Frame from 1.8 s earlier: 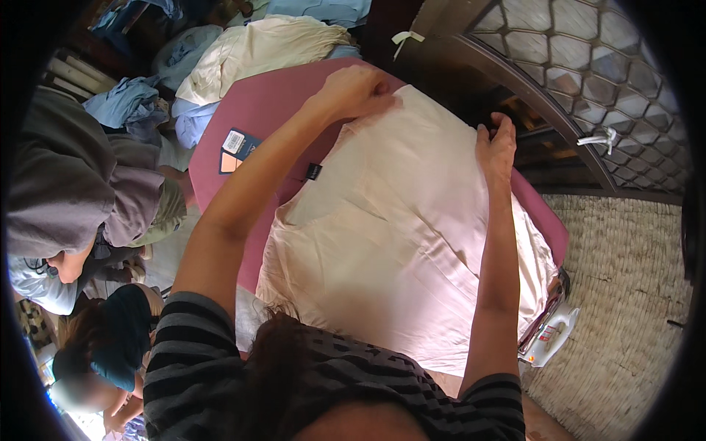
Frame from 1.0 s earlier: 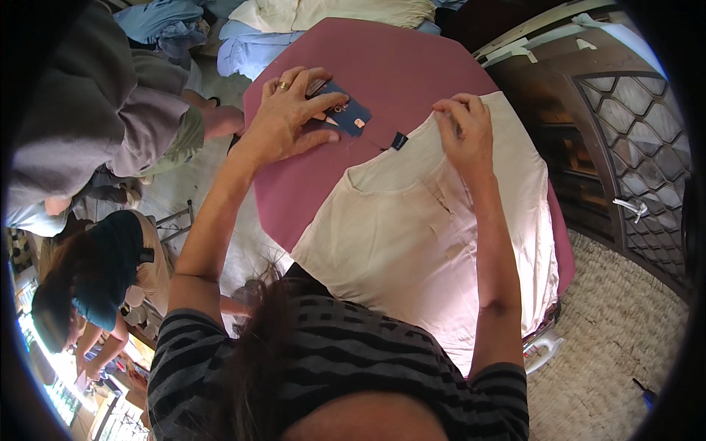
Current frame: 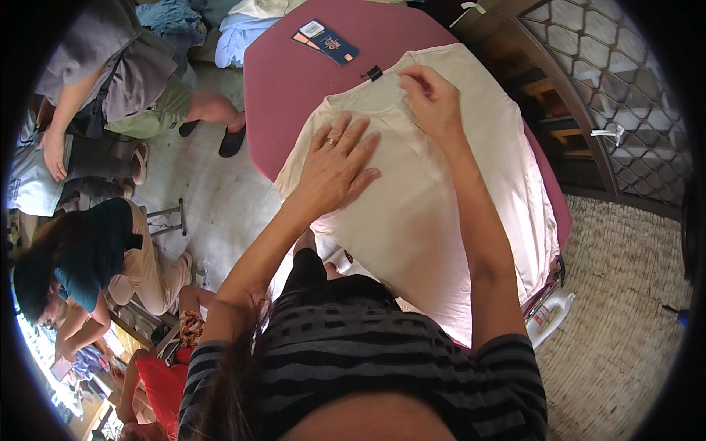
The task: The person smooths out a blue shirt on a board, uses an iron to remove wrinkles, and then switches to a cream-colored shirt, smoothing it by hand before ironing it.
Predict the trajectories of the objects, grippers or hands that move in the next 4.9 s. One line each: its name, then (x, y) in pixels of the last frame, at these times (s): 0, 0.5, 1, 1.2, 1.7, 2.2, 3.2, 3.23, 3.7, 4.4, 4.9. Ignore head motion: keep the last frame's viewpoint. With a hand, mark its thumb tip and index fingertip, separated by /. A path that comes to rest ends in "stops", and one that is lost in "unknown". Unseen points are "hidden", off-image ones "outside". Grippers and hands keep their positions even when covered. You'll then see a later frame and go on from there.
cream-colored shirt with hang tags: (430, 187) (442, 178) (449, 184) (460, 200) (456, 204) (449, 198) (436, 170) (436, 170) (436, 169) (440, 163) (434, 163)
white electric iron: (548, 314) (548, 314) (548, 314) (548, 314) (540, 312) (548, 323) (489, 105) (487, 97) (482, 98) (480, 85) (467, 74)
left hand: (369, 168)/(369, 141) (395, 161)/(398, 130) (415, 91)/(423, 65) (409, 90)/(421, 66) (416, 245)/(439, 220) (424, 84)/(423, 62) (415, 59)/(410, 49) (413, 59)/(408, 50) (400, 45)/(396, 41) stops
right hand: (400, 80)/(399, 74) (417, 58)/(415, 50) (468, 166)/(470, 155) (474, 257)/(481, 248) (534, 324)/(545, 325) (556, 318)/(550, 321) (494, 101)/(503, 102) (491, 90)/(501, 94) (486, 77)/(495, 88) (480, 65)/(493, 78) (467, 50)/(481, 64)

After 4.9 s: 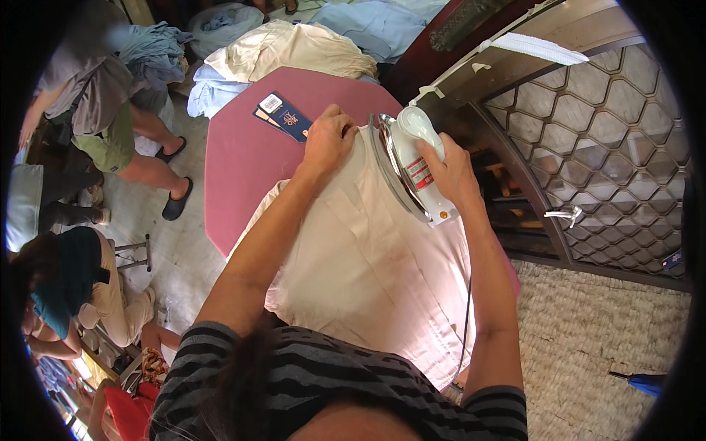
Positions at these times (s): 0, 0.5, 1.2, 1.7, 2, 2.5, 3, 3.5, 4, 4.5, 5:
white electric iron: (413, 168) (435, 200) (430, 163) (418, 145) (418, 173) (423, 177) (397, 155) (389, 148) (406, 188) (392, 204) (397, 198)
left hand: (355, 128)/(352, 125) (388, 123)/(381, 120) (374, 132)/(372, 124) (358, 129)/(354, 121) (354, 125)/(349, 117) (355, 125)/(349, 115) (337, 120)/(335, 110) (381, 270)/(392, 247) (392, 299)/(405, 272) (394, 312)/(409, 290) (318, 241)/(326, 226)
right hand: (418, 139)/(432, 151) (445, 184)/(452, 185) (440, 147)/(452, 161) (425, 125)/(439, 138) (424, 151)/(438, 160) (428, 156)/(442, 165) (401, 141)/(413, 136) (390, 129)/(401, 126) (411, 166)/(424, 162) (399, 177)/(417, 179) (407, 174)/(420, 173)

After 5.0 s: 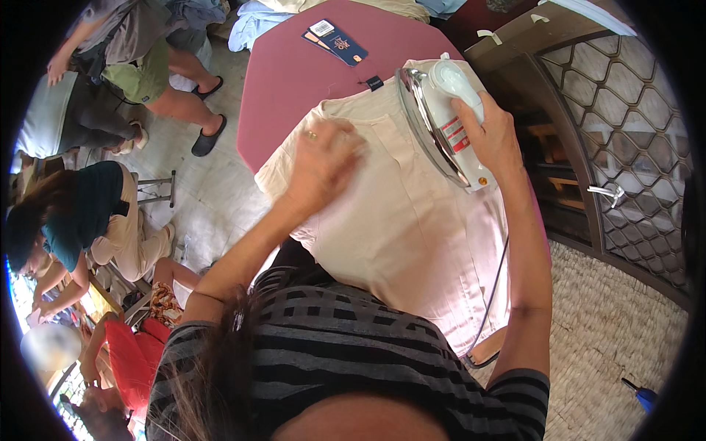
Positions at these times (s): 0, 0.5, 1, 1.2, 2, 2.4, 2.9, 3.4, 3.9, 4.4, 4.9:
cream-colored shirt with hang tags: (414, 204) (409, 200) (404, 200) (401, 202) (405, 227) (411, 203) (402, 198) (405, 193) (422, 219) (411, 211) (413, 209)
white electric iron: (445, 125) (442, 124) (385, 120) (376, 121) (349, 164) (353, 221) (391, 257) (358, 226) (477, 367) (496, 349) (509, 351)
left hand: (355, 165)/(365, 148) (327, 116)/(321, 108) (323, 99)/(320, 92) (318, 100)/(315, 93) (282, 165)/(270, 169) (287, 163)/(273, 162) (323, 112)/(315, 109) (313, 110)/(309, 108) (312, 111)/(304, 106) (306, 108)/(301, 106) (419, 84)/(412, 60)
right hand: (455, 104)/(468, 109) (460, 112)/(468, 108) (411, 120)/(418, 100) (395, 118)/(403, 97) (360, 157)/(384, 156) (371, 231)/(391, 222) (405, 272)/(417, 266) (361, 245)/(380, 239) (498, 362)/(488, 365) (514, 347)/(508, 345) (520, 285)/(536, 279)

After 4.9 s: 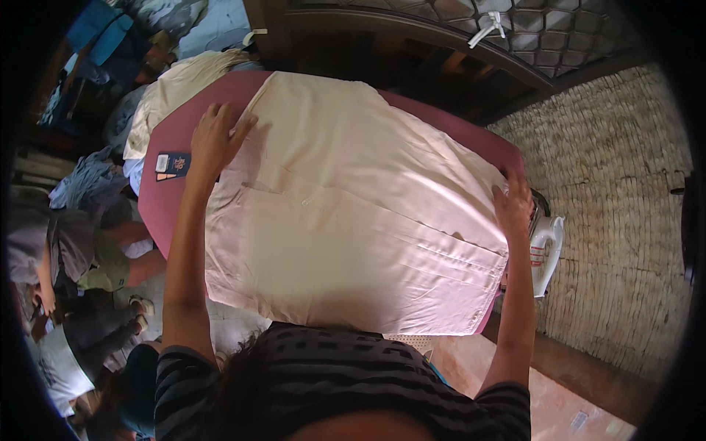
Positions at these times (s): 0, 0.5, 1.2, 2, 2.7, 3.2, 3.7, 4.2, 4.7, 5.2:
cream-colored shirt with hang tags: (347, 209) (352, 210) (348, 213) (345, 210) (354, 199) (359, 195) stops
white electric iron: (544, 254) (544, 254) (544, 254) (544, 254) (544, 254) (544, 254) (534, 250) (531, 291) (355, 261) (360, 227)
left hand: (252, 123)/(235, 110) (266, 89)/(258, 87) (209, 216)/(197, 215) (211, 248)/(203, 248) (228, 255)/(217, 247) (295, 252)/(277, 217) (325, 267)/(314, 230) (328, 261)/(316, 224) (295, 217)/(287, 184) unknown
right hand: (503, 189)/(513, 172) (516, 164)/(523, 154) (253, 120)/(244, 110) (221, 209)/(219, 201) (196, 204)/(197, 197) (359, 304)/(352, 292) (543, 247)/(557, 241) (554, 275)/(547, 277) (364, 248)/(378, 237) (370, 209)/(383, 207)

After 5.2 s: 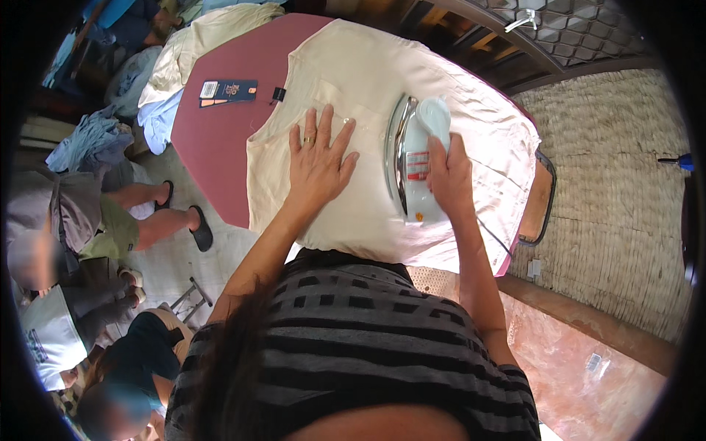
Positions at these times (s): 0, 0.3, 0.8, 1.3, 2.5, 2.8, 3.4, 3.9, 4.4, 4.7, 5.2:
cream-colored shirt with hang tags: (384, 149) (384, 149) (381, 132) (384, 132) (387, 131) (387, 132) (388, 144) (391, 150) (391, 144) (393, 145) (385, 141)
white electric iron: (419, 158) (426, 164) (376, 200) (326, 189) (347, 192) (324, 180) (288, 165) (285, 171) (259, 170) (273, 173) (275, 180)
right hand: (431, 141)/(436, 144) (437, 150)/(439, 145) (384, 189)/(384, 174) (322, 169)/(336, 161) (361, 182)/(362, 169) (339, 170)/(341, 157) (294, 148)/(301, 138) (268, 149)/(287, 139) (236, 156)/(257, 139) (245, 155)/(267, 139) (251, 159)/(272, 147)

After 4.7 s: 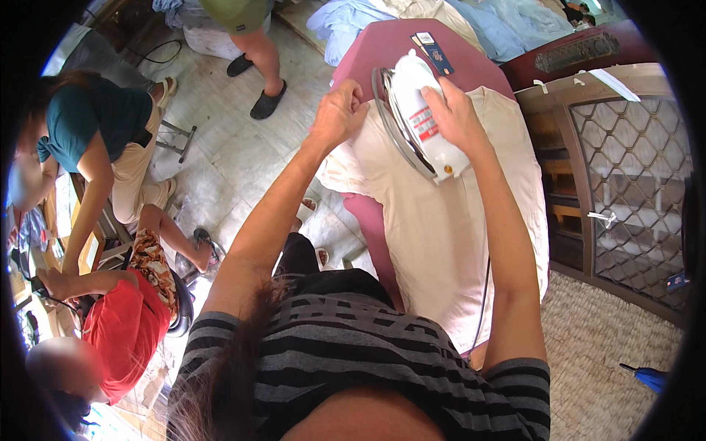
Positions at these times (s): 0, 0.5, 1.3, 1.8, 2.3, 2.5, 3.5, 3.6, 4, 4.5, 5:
cream-colored shirt with hang tags: (452, 209) (453, 199) (467, 178) (470, 181) (463, 190) (462, 189) (468, 171) (467, 169) (467, 156) (465, 174) (465, 186)
white electric iron: (417, 118) (414, 122) (443, 205) (497, 215) (503, 178) (503, 164) (523, 148) (523, 139) (520, 137) (519, 131) (508, 117)
left hand: (366, 107)/(358, 98) (365, 105)/(356, 96) (402, 135)/(417, 109) (471, 132)/(473, 121) (466, 118)/(465, 112) (463, 114)/(466, 112) (489, 100)/(486, 93) (487, 99)/(484, 91) (475, 91)/(477, 87) (472, 83)/(473, 82) (473, 169)/(486, 156)
right hand: (424, 88)/(436, 100) (424, 94)/(434, 108) (457, 216)/(461, 216) (513, 217)/(513, 222) (514, 178)/(518, 182) (514, 162)/(518, 169) (537, 138)/(535, 153) (536, 128)/(537, 143) (532, 131)/(534, 143) (533, 121)/(532, 133) (518, 97)/(517, 106)

